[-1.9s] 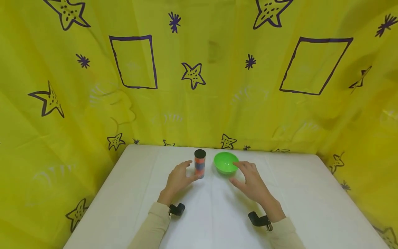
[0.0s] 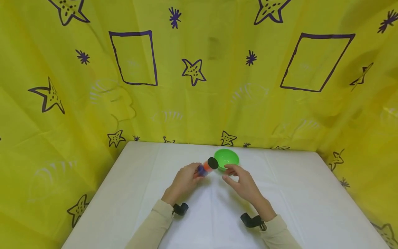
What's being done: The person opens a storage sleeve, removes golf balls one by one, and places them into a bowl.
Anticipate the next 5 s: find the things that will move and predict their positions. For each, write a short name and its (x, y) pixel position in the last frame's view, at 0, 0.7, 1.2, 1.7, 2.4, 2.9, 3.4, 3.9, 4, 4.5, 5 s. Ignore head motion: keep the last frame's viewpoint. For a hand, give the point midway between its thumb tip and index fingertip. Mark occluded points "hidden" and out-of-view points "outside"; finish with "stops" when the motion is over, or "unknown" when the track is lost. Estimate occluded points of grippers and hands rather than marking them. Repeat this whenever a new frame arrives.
clear plastic sleeve: (205, 168) (208, 175) (210, 177) (210, 177) (211, 177) (211, 177) (206, 175) stops
black round cap: (213, 163) (220, 173) (224, 175) (224, 175) (225, 176) (224, 176) (228, 174) (229, 176) (229, 178) (228, 183) (223, 186)
orange golf ball: (208, 166) (213, 174) (216, 176) (217, 176) (218, 177) (218, 177) (214, 175) (212, 173) stops
blue golf ball: (202, 170) (205, 176) (207, 177) (208, 177) (208, 177) (208, 178) (204, 175) stops
right hand: (227, 172) (224, 173) (225, 175) (225, 176) (226, 176) (226, 177) (230, 172) (232, 178) (232, 180) (233, 185) (232, 186)

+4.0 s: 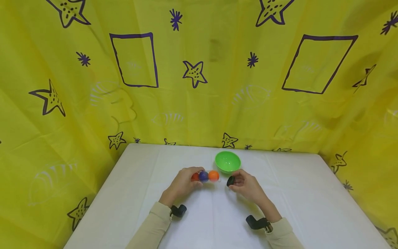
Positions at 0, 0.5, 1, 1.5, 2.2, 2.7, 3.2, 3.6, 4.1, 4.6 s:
black round cap: (231, 181) (230, 186) (224, 188) stops
orange golf ball: (213, 176) (213, 175) (213, 175) (213, 175) (216, 178) (218, 179) (219, 181) (219, 181) (224, 183) (225, 183)
blue golf ball: (203, 176) (203, 175) (203, 176) (203, 176) (205, 177) (207, 177) (207, 178) (208, 179) (213, 180) (214, 180)

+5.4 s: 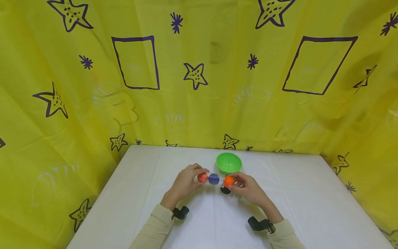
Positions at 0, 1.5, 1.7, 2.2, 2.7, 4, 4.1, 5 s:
orange golf ball: (229, 182) (237, 168) (236, 165) (233, 160) (231, 161) (229, 167) stops
orange golf ball: (203, 178) (195, 178) stops
right hand: (231, 183) (241, 169) (240, 165) (237, 161) (235, 161) (240, 161) (241, 162) (227, 181)

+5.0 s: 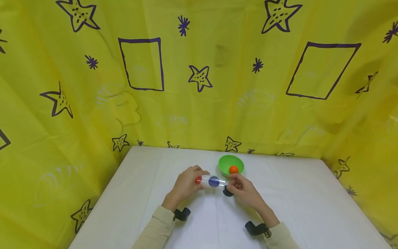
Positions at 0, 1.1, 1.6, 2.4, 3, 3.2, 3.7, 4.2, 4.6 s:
blue golf ball: (214, 182) (214, 182) (218, 182) (228, 184) (230, 183) (232, 182) (236, 179) (244, 173) (244, 167)
orange golf ball: (198, 180) (202, 180) (207, 180) (217, 181) stops
right hand: (230, 183) (228, 186) (229, 186) (230, 186) (233, 185) (234, 184) (239, 181) (246, 175) (248, 168)

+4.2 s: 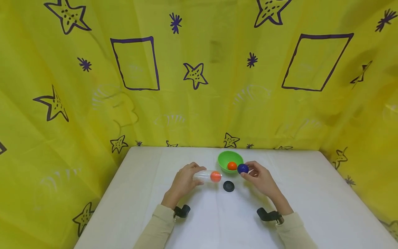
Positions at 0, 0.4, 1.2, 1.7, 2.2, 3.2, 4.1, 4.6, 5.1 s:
blue golf ball: (243, 169) (243, 162) (234, 155) (230, 156) (227, 158) (225, 162) stops
right hand: (245, 170) (246, 163) (237, 155) (233, 156) (231, 158) (232, 158) (230, 177) (226, 181) (225, 182)

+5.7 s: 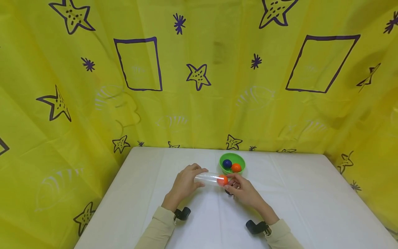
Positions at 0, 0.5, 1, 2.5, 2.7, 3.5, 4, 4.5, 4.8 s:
orange golf ball: (223, 181) (224, 181) (231, 184) (241, 171) (242, 168) (239, 157) stops
right hand: (228, 183) (227, 183) (230, 185) (241, 171) (243, 169) (241, 157) stops

